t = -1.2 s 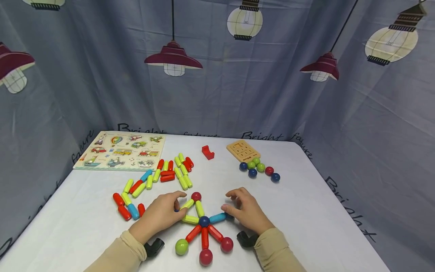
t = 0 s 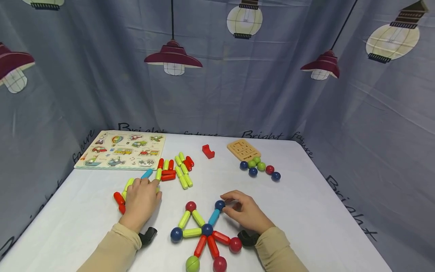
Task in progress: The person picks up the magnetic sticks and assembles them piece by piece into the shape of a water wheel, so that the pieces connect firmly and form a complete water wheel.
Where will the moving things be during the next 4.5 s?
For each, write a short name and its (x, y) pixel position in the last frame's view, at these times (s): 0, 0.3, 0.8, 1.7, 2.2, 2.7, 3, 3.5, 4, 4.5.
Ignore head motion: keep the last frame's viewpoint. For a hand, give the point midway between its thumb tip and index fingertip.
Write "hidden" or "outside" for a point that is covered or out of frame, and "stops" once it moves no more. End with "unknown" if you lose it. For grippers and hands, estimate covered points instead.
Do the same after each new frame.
magnetic stick-and-ball wheel: (207, 230) (207, 230) (207, 230) (207, 227) (206, 223) stops
yellow-green magnetic stick: (184, 219) (184, 219) (184, 219) (182, 226) (180, 227) (183, 234) stops
yellow-green magnetic stick: (163, 186) (166, 186) (198, 196) (201, 204) (194, 203) (187, 208) (186, 208) (186, 208) (186, 208) hidden
yellow-green magnetic stick: (184, 182) (184, 182) (184, 182) (184, 182) (184, 182) (184, 182) (183, 186) (181, 193) (192, 189) (207, 197)
left hand: (162, 189) (177, 185) (204, 196) (203, 204) (197, 203) (190, 197) (186, 192) (186, 195) (197, 193) (211, 200)
right hand: (226, 204) (228, 206) (225, 207) (225, 208) (231, 215) (227, 204) stops

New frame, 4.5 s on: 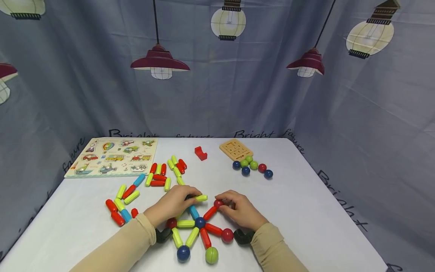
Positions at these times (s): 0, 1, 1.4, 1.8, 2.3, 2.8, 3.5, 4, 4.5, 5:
yellow-green magnetic stick: (177, 237) (177, 237) (180, 247) (193, 253) (198, 254) (198, 254) (198, 254) (198, 254) (201, 251) (216, 244)
yellow-green magnetic stick: hidden hidden (172, 223) (174, 234) (175, 238) (175, 238) (175, 238) (175, 238) (175, 242) (190, 257)
yellow-green magnetic stick: (200, 198) (198, 200) (189, 203) (182, 207) (178, 213) (178, 213) (178, 213) (175, 215) (172, 218) (170, 237)
yellow-green magnetic stick: (167, 184) (167, 184) (167, 184) (167, 184) (169, 187) (171, 190) (199, 200) (199, 203) (192, 202) (178, 213)
left hand: (204, 201) (200, 202) (191, 203) (184, 208) (175, 188) (176, 191) (204, 201) (204, 202) (191, 201) (183, 204)
right hand: (220, 204) (218, 206) (223, 217) (222, 207) (221, 205) (220, 205) (220, 205) (218, 206) (223, 221) (219, 208)

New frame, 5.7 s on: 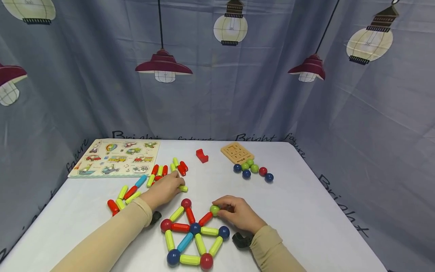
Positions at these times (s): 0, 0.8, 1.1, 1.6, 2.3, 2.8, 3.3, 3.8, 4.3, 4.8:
yellow-green magnetic stick: (215, 246) (215, 246) (215, 246) (221, 234) (218, 219) stops
yellow-green magnetic stick: (190, 260) (190, 260) (190, 260) (203, 257) (216, 247) stops
yellow-green magnetic stick: (170, 240) (170, 240) (170, 240) (176, 248) (190, 258) stops
yellow-green magnetic stick: (177, 214) (177, 214) (177, 214) (173, 223) (170, 238) stops
yellow-green magnetic stick: (182, 188) (198, 204) (199, 208) (195, 204) (180, 210) (178, 213) (178, 213) (178, 213) hidden hidden
yellow-green magnetic stick: (177, 176) (177, 176) (177, 176) (177, 176) (177, 176) (176, 182) (176, 186) (196, 194) (202, 205) (202, 207)
left hand: (186, 191) (203, 209) (202, 211) (197, 207) (185, 202) (184, 185) (182, 188) (202, 195) (206, 207) (207, 208)

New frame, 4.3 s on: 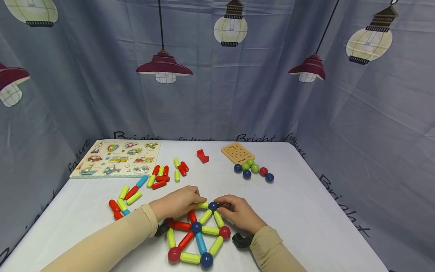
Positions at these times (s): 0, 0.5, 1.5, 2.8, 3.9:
magnetic stick-and-ball wheel: (196, 227) (196, 228) (195, 212) stops
yellow-green magnetic stick: (218, 219) (218, 219) (213, 199) stops
yellow-green magnetic stick: (216, 246) (216, 246) (217, 222) stops
yellow-green magnetic stick: (190, 258) (190, 258) (197, 237) stops
yellow-green magnetic stick: (171, 238) (171, 238) (174, 226) stops
yellow-green magnetic stick: (202, 205) (203, 206) (194, 192) stops
red magnetic stick: hidden (136, 214) (136, 214) (161, 198) (197, 203)
left hand: (207, 207) (207, 208) (185, 218) (170, 204) (176, 212)
right hand: (219, 207) (219, 208) (214, 219) (219, 207) (227, 196)

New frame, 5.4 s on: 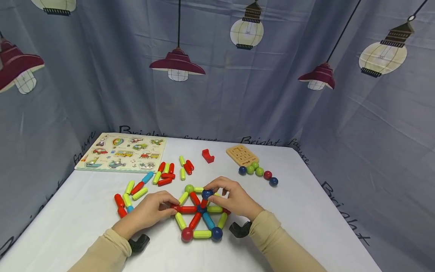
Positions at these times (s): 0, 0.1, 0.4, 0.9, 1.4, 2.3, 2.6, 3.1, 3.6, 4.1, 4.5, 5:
yellow-green magnetic stick: (219, 198) (219, 198) (219, 198) (219, 198) (219, 198) (219, 198) (219, 198) (219, 198) (219, 198) (219, 198) (219, 198) (228, 210)
yellow-green magnetic stick: (222, 221) (222, 221) (222, 221) (222, 221) (222, 221) (222, 221) (222, 221) (222, 221) (222, 221) (222, 221) (222, 221) (219, 232)
yellow-green magnetic stick: (181, 221) (181, 221) (181, 221) (181, 221) (181, 221) (181, 221) (181, 221) (181, 221) (181, 221) (181, 221) (181, 221) (183, 210)
yellow-green magnetic stick: (183, 199) (183, 199) (183, 199) (183, 199) (183, 199) (183, 199) (183, 199) (183, 199) (183, 199) (183, 199) (183, 199) (194, 193)
yellow-green magnetic stick: (200, 190) (200, 190) (200, 190) (200, 190) (200, 190) (200, 190) (200, 190) (200, 190) (200, 190) (200, 190) (200, 190) (217, 194)
light blue magnetic stick: hidden hidden hidden (148, 205) (156, 197) (177, 198) (177, 200) (177, 200) (177, 200) (177, 200) (181, 196) (186, 191)
yellow-green magnetic stick: (140, 193) (140, 193) (140, 193) (140, 193) (140, 193) (140, 193) (145, 197) (153, 202) (182, 191) (193, 192) (193, 192) (199, 189)
left hand: (182, 210) (181, 209) (149, 207) (152, 207) (157, 202) (182, 205) (161, 196) (156, 206) (184, 194) (197, 197) (193, 207) (185, 212)
right hand: (209, 195) (211, 194) (230, 204) (231, 208) (230, 208) (229, 209) (229, 209) (229, 208) (229, 208) (229, 208) (229, 209) (234, 198)

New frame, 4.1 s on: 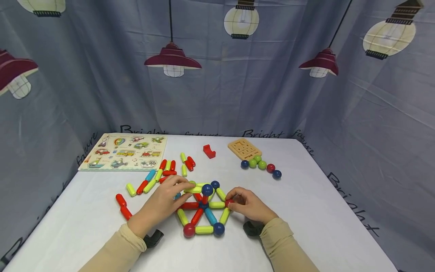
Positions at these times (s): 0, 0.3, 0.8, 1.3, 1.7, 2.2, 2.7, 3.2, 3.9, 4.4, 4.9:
yellow-green magnetic stick: (221, 194) (221, 194) (230, 206) (220, 231) stops
yellow-green magnetic stick: (224, 216) (224, 216) (221, 227) (194, 236) stops
yellow-green magnetic stick: (204, 230) (204, 230) (196, 229) (180, 215) stops
yellow-green magnetic stick: (182, 217) (182, 217) (184, 208) (191, 194) stops
yellow-green magnetic stick: (185, 195) (185, 195) (195, 190) (214, 193) stops
yellow-green magnetic stick: (203, 185) (203, 185) (219, 190) (226, 208) stops
dark blue magnetic ball: (207, 190) (207, 190) (212, 193) (205, 198) stops
light blue magnetic stick: (177, 196) (181, 193) (186, 188) (201, 180) (200, 180) (200, 180) (200, 180) (200, 180) hidden hidden hidden
yellow-green magnetic stick: (193, 190) (193, 189) (200, 186) (204, 185) stops
dark blue magnetic ball: (277, 175) (277, 175) (277, 175) (277, 175) (277, 174) (267, 175) (205, 169) (201, 174) stops
yellow-green magnetic stick: (158, 175) (158, 175) (158, 175) (158, 175) (158, 175) (158, 175) (158, 175) (158, 175) (158, 175) (157, 188) (173, 186)
left hand: (197, 194) (193, 204) (186, 209) (185, 202) (184, 202) (184, 202) (185, 202) (184, 202) (155, 189) (162, 190) (178, 188)
right hand: (231, 203) (231, 204) (236, 194) (242, 200) (283, 171) (264, 174) (210, 167) (209, 168) (226, 194) stops

